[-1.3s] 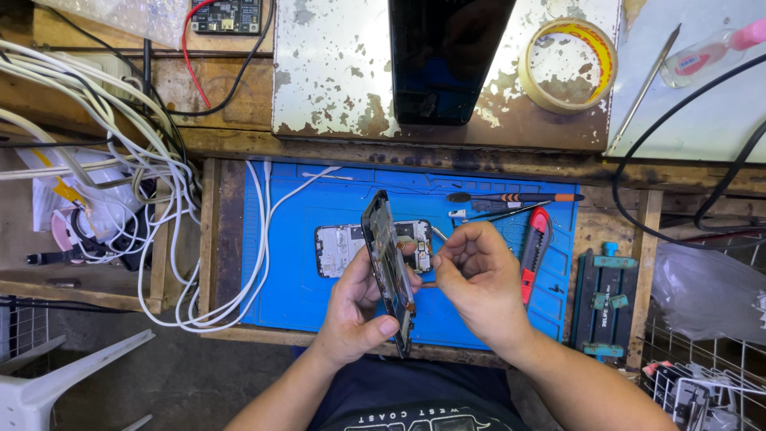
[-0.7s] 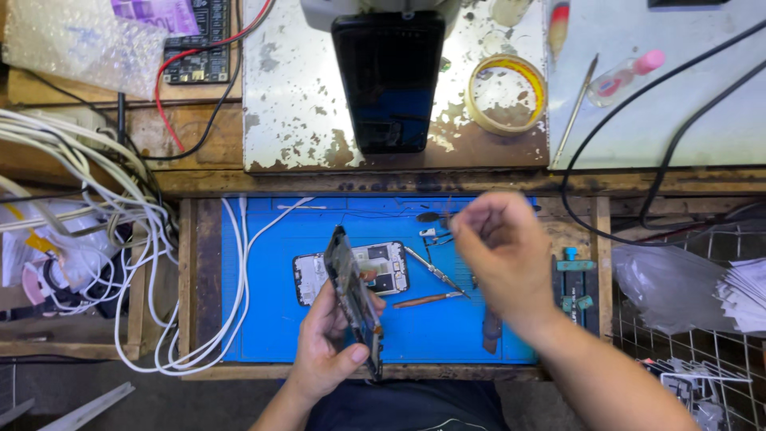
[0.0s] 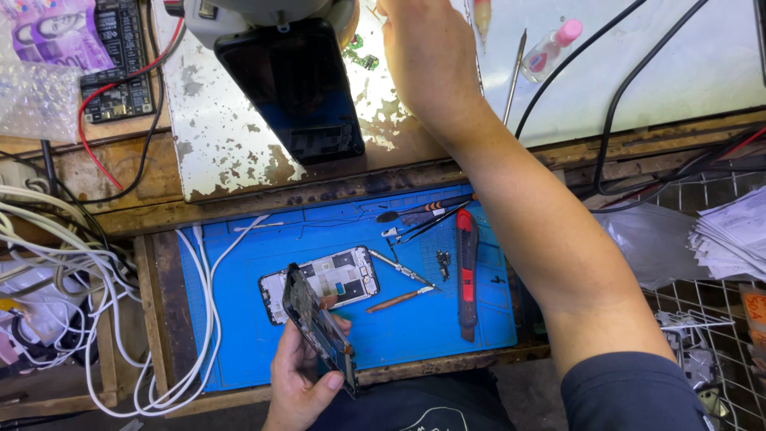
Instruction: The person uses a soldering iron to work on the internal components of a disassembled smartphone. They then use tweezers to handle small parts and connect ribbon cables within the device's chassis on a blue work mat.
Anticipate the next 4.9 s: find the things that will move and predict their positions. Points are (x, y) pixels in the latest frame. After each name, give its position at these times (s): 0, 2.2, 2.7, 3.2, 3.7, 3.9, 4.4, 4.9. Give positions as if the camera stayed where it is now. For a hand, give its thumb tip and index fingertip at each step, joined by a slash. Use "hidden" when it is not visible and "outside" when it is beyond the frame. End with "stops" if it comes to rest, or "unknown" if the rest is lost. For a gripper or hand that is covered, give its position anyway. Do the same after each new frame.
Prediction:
roll of masking tape: (432, 91) (432, 91) (432, 91) (442, 87) (482, 112) stops
tiny thin flex strip: hidden hidden hidden hidden (421, 125) (426, 112) (423, 152) (384, 255)

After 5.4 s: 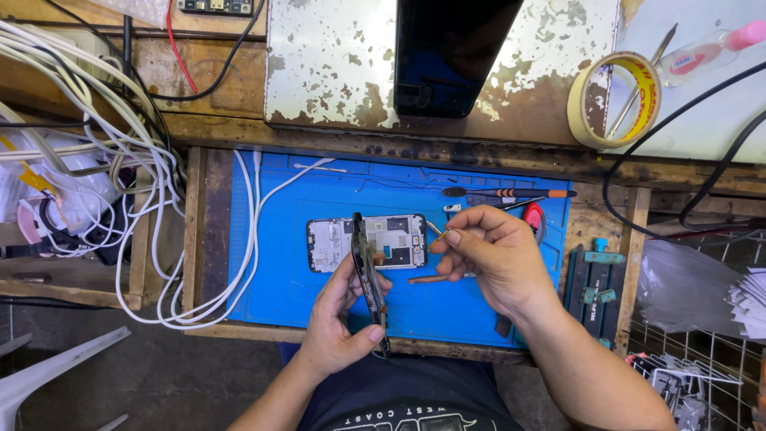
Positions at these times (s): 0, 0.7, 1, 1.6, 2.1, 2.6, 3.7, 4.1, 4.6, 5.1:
tiny thin flex strip: (438, 238) (432, 242) (432, 242) (433, 240) (429, 242) (440, 236) (438, 236) (459, 251) (461, 274) (457, 275)
right hand: (455, 233)/(452, 227) (451, 238)/(446, 230) (452, 238)/(446, 230) (452, 236)/(446, 230) (450, 243)/(445, 233) (457, 244)/(455, 232) (449, 240)/(452, 225) (464, 253)/(469, 255) (457, 269)/(475, 276) (458, 269)/(479, 283)

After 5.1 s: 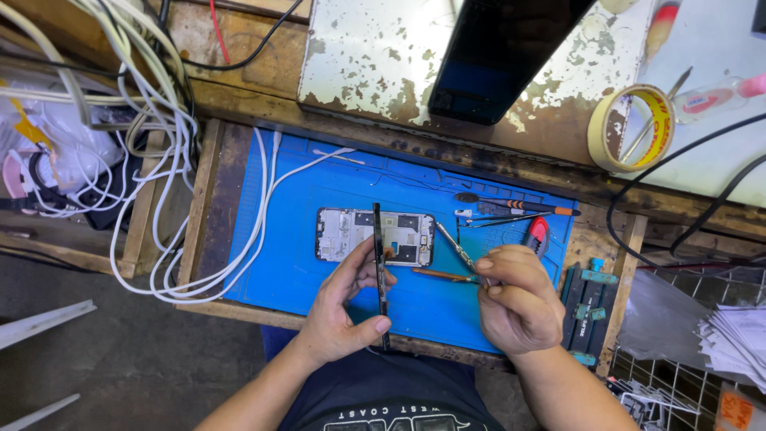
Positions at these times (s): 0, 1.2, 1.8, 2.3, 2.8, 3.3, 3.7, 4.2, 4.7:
black smartphone display assembly: (381, 274) (362, 267) (376, 271) (378, 272) (392, 319) (395, 315) (406, 304) (406, 301) (403, 299)
tiny thin flex strip: (476, 278) (451, 269) (446, 264) (449, 268) (443, 267) (441, 267) (433, 262) (434, 263) hidden
left hand: (389, 322)/(371, 235) (328, 292)/(388, 258) (358, 304)/(393, 255) (359, 310)/(390, 250) (352, 384)/(422, 283) (363, 381)/(422, 282) (378, 379)/(418, 275) (378, 372)/(421, 276) (377, 367)/(420, 274)
right hand: (477, 273)/(499, 287) (462, 268)/(472, 267) (461, 269)/(465, 265) (463, 273)/(465, 270) (462, 273)/(463, 271) (458, 275)/(459, 273) (464, 280)/(467, 249) (444, 271)/(449, 253) (437, 272)/(431, 261)

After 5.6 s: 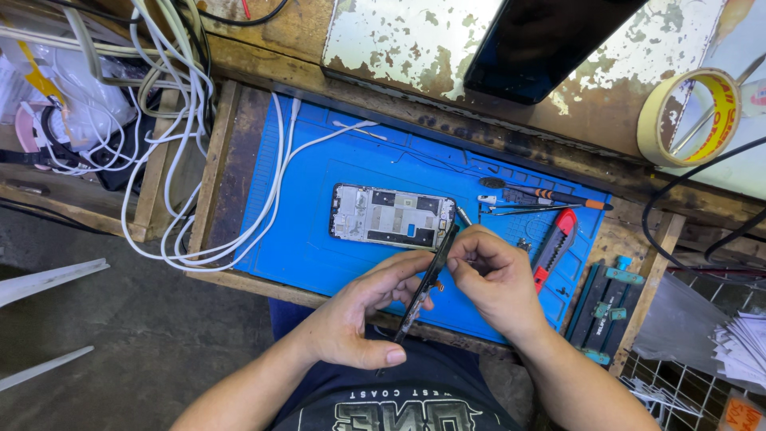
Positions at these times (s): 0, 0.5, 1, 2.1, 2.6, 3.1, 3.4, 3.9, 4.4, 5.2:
black smartphone display assembly: (426, 285) (428, 286) (427, 287) (429, 288) (430, 289) (418, 283) (409, 289) (394, 281) (407, 284) (417, 234)
left hand: (399, 356)/(431, 259) (398, 356)/(434, 261) (396, 357)/(432, 260) (400, 358)/(435, 262) (401, 358)/(436, 263) (395, 356)/(425, 256) (396, 354)/(424, 254) (392, 331)/(406, 244) (406, 336)/(417, 245) (433, 281)/(382, 166)
right hand: (450, 264)/(452, 265) (452, 266)/(454, 269) (452, 267)/(451, 265) (454, 267)/(455, 269) (453, 264)/(457, 268) (467, 254)/(466, 252) (549, 218)/(553, 214) outside outside (460, 256)/(457, 219)

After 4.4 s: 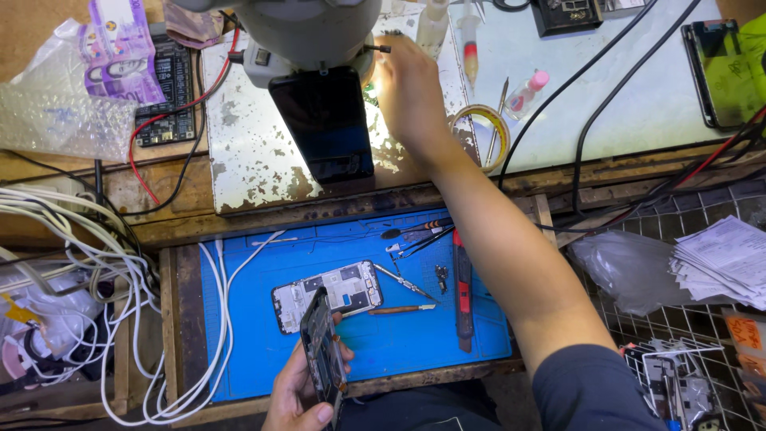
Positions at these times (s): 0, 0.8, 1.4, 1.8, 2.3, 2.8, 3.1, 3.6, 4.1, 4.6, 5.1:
black smartphone display assembly: (323, 353) (295, 311) (284, 275) (282, 269) (271, 261) (279, 255) (281, 255) (286, 253) (298, 265) (325, 277) (332, 280)
left hand: (328, 396)/(328, 318) (324, 340)/(257, 273) (314, 303)/(231, 236) (303, 297)/(251, 228) (300, 292)/(257, 225) (306, 279)/(275, 224) (308, 279)/(284, 228) (310, 278)/(285, 225) (307, 286)/(279, 219) (332, 304)/(306, 227) (332, 298)/(323, 234)
right hand: (380, 61)/(376, 44) (325, 311)/(315, 286) (331, 324)/(312, 289) (323, 317)/(306, 286) (310, 319)/(296, 291) (310, 309)/(297, 284) (312, 309)/(300, 284) (315, 309)/(303, 284) (320, 309)/(311, 282) (345, 279)/(340, 272) (348, 281)/(346, 277)

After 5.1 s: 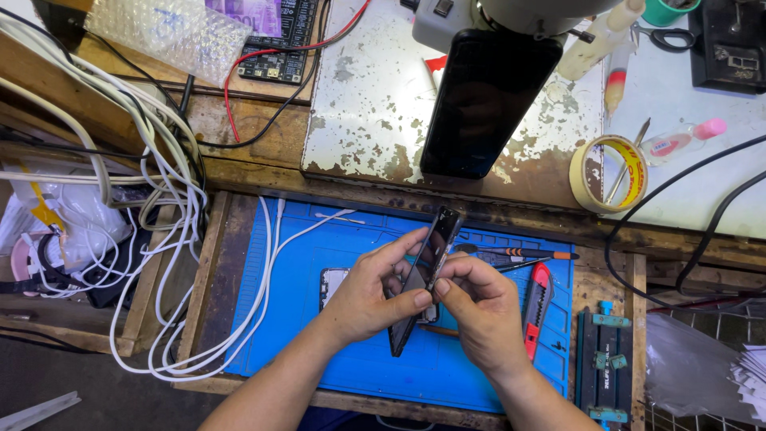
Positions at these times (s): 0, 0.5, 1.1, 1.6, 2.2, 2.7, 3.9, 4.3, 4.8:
black smartphone display assembly: (425, 279) (419, 285) (408, 293) (408, 294) (409, 296) (410, 295) (412, 296) (409, 296) (424, 289)
left hand: (429, 299)/(425, 229) (415, 288)/(434, 247) (408, 289)/(432, 267) (412, 294)/(434, 272) (413, 293)/(432, 270) (414, 295)/(435, 272) (414, 294)/(441, 278) (393, 276)/(441, 293) (400, 270)/(438, 282)
right hand: (441, 286)/(439, 280) (441, 288)/(438, 280) (444, 288)/(441, 276) (439, 290)/(439, 283) (438, 289)/(437, 281) (442, 289)/(440, 281) (439, 287)/(443, 280) (463, 267)/(484, 235) (470, 261)/(480, 232)

